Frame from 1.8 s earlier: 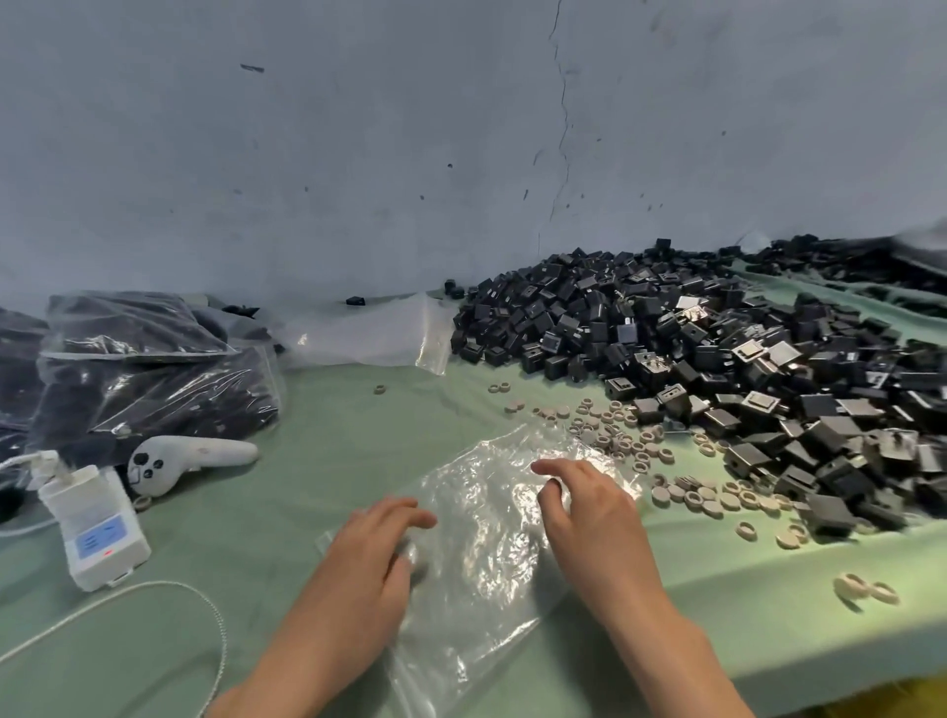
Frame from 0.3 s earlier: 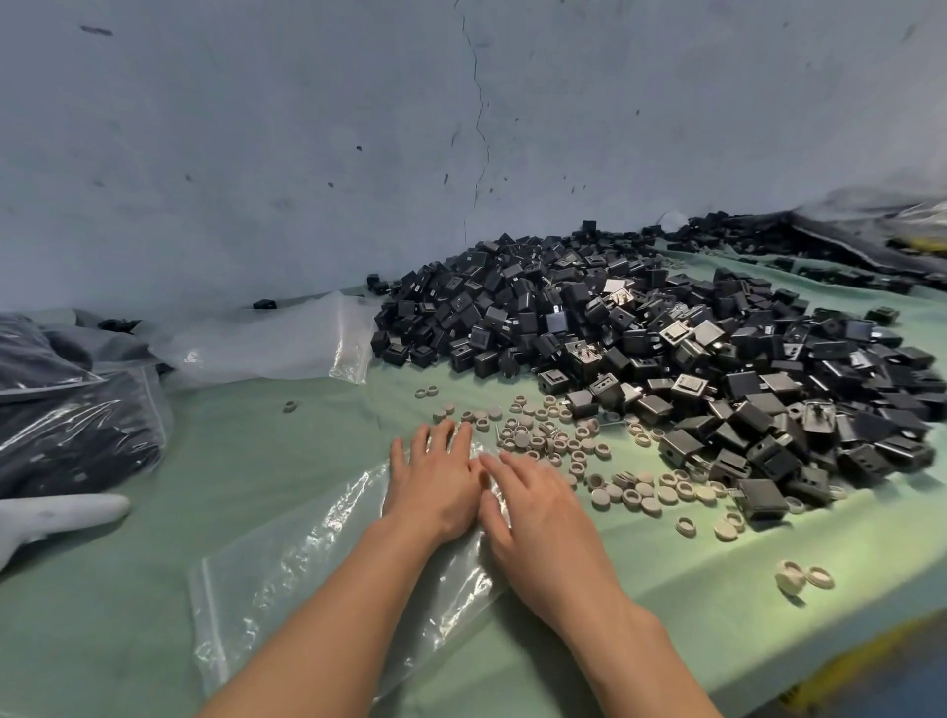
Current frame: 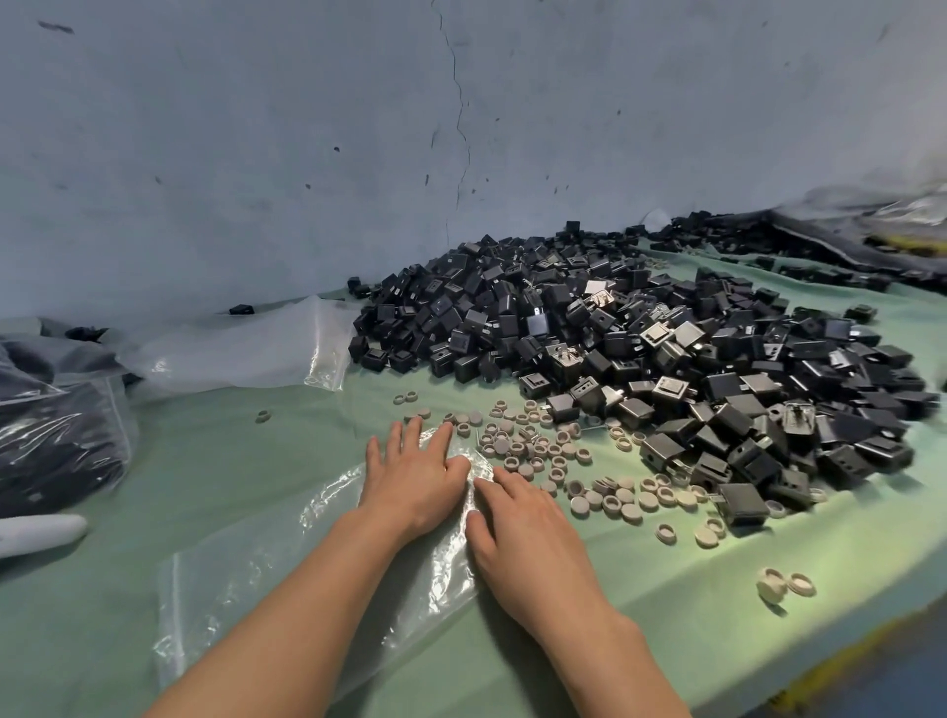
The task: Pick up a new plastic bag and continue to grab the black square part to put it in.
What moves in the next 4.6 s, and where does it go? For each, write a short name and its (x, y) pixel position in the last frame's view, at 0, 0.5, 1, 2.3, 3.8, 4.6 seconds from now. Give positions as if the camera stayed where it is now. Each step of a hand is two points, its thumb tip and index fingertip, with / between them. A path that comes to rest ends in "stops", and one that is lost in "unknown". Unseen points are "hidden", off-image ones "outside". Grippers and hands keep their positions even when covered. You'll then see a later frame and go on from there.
clear zip plastic bag: (333, 570) (345, 547) (345, 547) (345, 547) (432, 529) (456, 507)
handful of black square plug parts: hidden (568, 374) (575, 392) (547, 335) (8, 651) (31, 654)
left hand: (455, 453)/(448, 412) (605, 412)/(582, 351) (592, 411)/(589, 376) (579, 327)/(570, 336) outside/(0, 601) outside/(66, 588)
right hand: (473, 495)/(473, 459) (638, 405)/(635, 387) (642, 392)/(642, 379) (645, 394)/(644, 378) (389, 520)/(383, 495) (224, 602)/(236, 589)

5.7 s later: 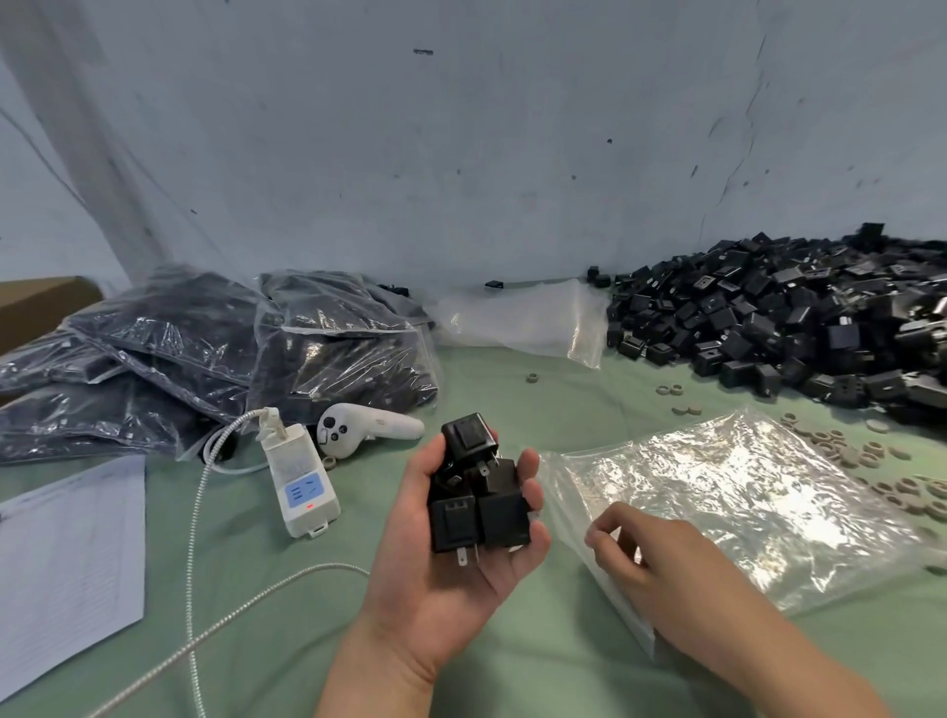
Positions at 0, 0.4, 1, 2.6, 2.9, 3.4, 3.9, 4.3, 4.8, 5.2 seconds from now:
clear zip plastic bag: (728, 515) (730, 522) (714, 529) (592, 529) (584, 520) (601, 516) (599, 515) (590, 521) (589, 522) (582, 521)
handful of black square plug parts: (476, 491) (521, 516) (544, 529) (653, 506) (662, 501) (661, 489) (685, 481) (670, 484) (681, 473) (669, 470)
left hand: (461, 438)/(511, 448) (541, 463)/(564, 482) (547, 466)/(567, 489) (669, 511)/(679, 479) (677, 464)/(657, 458) (638, 460)/(648, 450) (681, 469)/(675, 450) (680, 454)/(650, 474) (701, 490)/(690, 468) (667, 466)/(661, 454)
right hand: (591, 530)/(594, 552) (591, 523)/(602, 540) (579, 562)/(591, 565) (694, 473)/(670, 446) (723, 472)/(706, 458) (702, 442)/(679, 433) (708, 444)/(684, 438) (709, 450)/(686, 449) (717, 453)/(690, 451) (704, 463)/(683, 460)

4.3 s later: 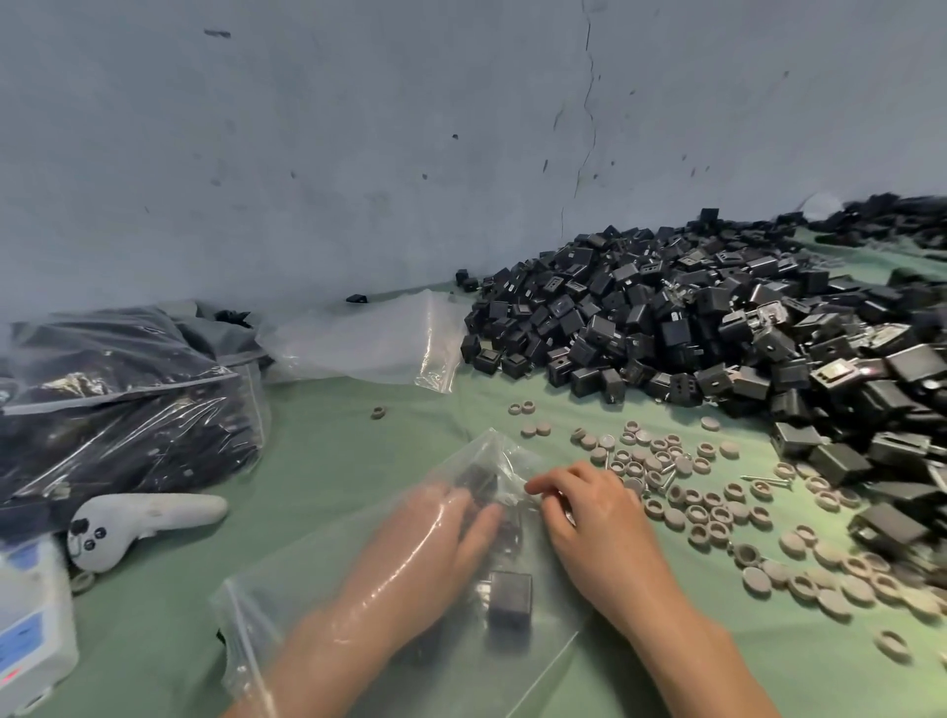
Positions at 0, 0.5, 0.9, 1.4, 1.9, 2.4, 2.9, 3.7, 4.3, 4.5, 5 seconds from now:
handful of black square plug parts: (497, 540) (504, 528) (497, 522) (494, 524) (486, 531) (511, 505) (519, 494) (510, 503) (516, 489) (507, 510) (517, 508)
left hand: (502, 505)/(480, 527) (519, 552)/(518, 516) (489, 522)/(492, 500) (494, 514)/(497, 481) (477, 589)/(499, 536) (498, 538)/(542, 499) (526, 524)/(518, 538) (542, 554)/(520, 548) (553, 538)/(552, 491) (485, 590)/(524, 533) (527, 576)/(571, 539)
right hand: (543, 486)/(523, 485) (550, 489)/(526, 488) (537, 503)/(519, 501) (539, 501)/(508, 483) (550, 491)/(516, 473) (575, 486)/(534, 472) (585, 486)/(542, 473) (584, 484)/(543, 475) (592, 483)/(550, 474) stops

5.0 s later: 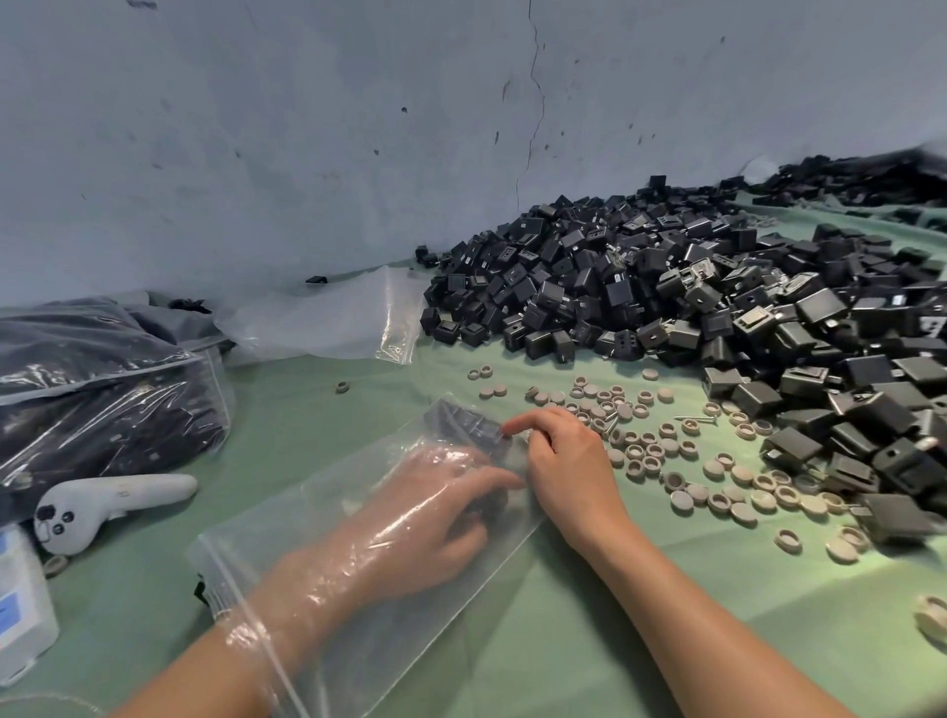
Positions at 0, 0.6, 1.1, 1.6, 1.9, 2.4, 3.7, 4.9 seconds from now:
clear zip plastic bag: (370, 555) (367, 561) (364, 552) (367, 553) (367, 555) (370, 558) (376, 563) (398, 559)
handful of black square plug parts: (471, 456) (481, 453) (483, 449) (483, 436) (486, 435) (480, 443) (493, 449) (504, 444)
left hand: (481, 515)/(521, 480) (512, 519)/(522, 489) (500, 524)/(466, 508) (512, 501)/(526, 458) (516, 484)/(510, 467) (455, 524)/(466, 504) (517, 505)/(533, 477) (537, 506)/(549, 480)
right hand: (541, 431)/(503, 432) (545, 427)/(508, 431) (544, 427)/(505, 431) (551, 432)/(511, 424) (557, 434)/(520, 414) (561, 434)/(524, 408) (561, 440)/(529, 409) (586, 427)/(551, 424)

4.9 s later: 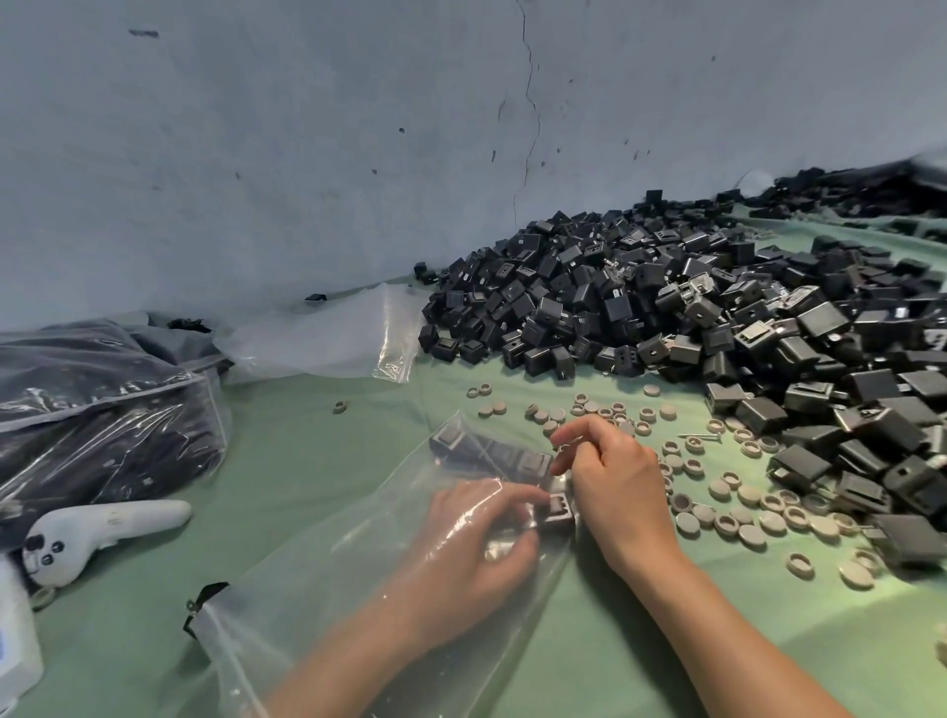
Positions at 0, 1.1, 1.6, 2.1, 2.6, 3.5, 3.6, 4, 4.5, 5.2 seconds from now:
clear zip plastic bag: (397, 585) hidden (418, 554) (418, 554) (418, 554) (418, 554) (409, 550) (393, 554) (385, 554) (399, 558)
handful of black square plug parts: (503, 466) (499, 491) stops
handful of black square plug parts: hidden hidden (513, 347) (554, 344) (558, 356) (67, 602) (24, 653) outside outside (208, 700)
right hand: (587, 448)/(551, 444) (587, 434)/(552, 429) (593, 409)/(582, 377) (607, 392)/(603, 363) (595, 402)/(591, 373) (352, 585)/(326, 576) (245, 663)/(259, 622) outside/(192, 666) (194, 703)/(199, 696) outside/(181, 709)

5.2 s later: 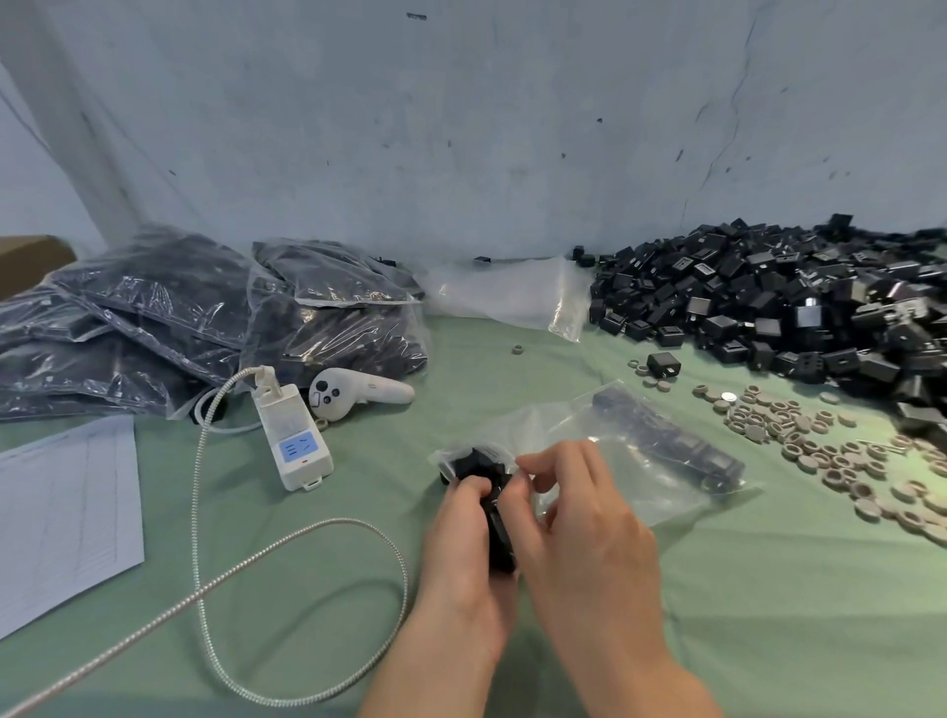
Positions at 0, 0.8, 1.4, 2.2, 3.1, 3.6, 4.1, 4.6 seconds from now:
clear zip plastic bag: (592, 466) (553, 499) (546, 522) (540, 520) stops
handful of black square plug parts: (669, 438) (640, 428) (642, 454) (629, 451) (635, 448) (627, 452) (619, 448) (623, 442)
handful of black square plug parts: (485, 503) (536, 475) (547, 500) (552, 489) (566, 484) (559, 500) (565, 497) (571, 490)
left hand: (510, 483)/(524, 477) (561, 458)/(564, 453) (600, 446)/(590, 453) (563, 408)/(565, 433) (612, 429)/(600, 435) (599, 434)/(601, 402) (596, 454)/(595, 443) (607, 446)/(588, 438)
right hand: (513, 478)/(524, 480) (679, 415)/(653, 394) (624, 393)/(602, 390) (617, 398)/(595, 394) (644, 383)/(613, 383) (620, 394)/(597, 395) (631, 385)/(605, 385) (640, 385)/(614, 385)

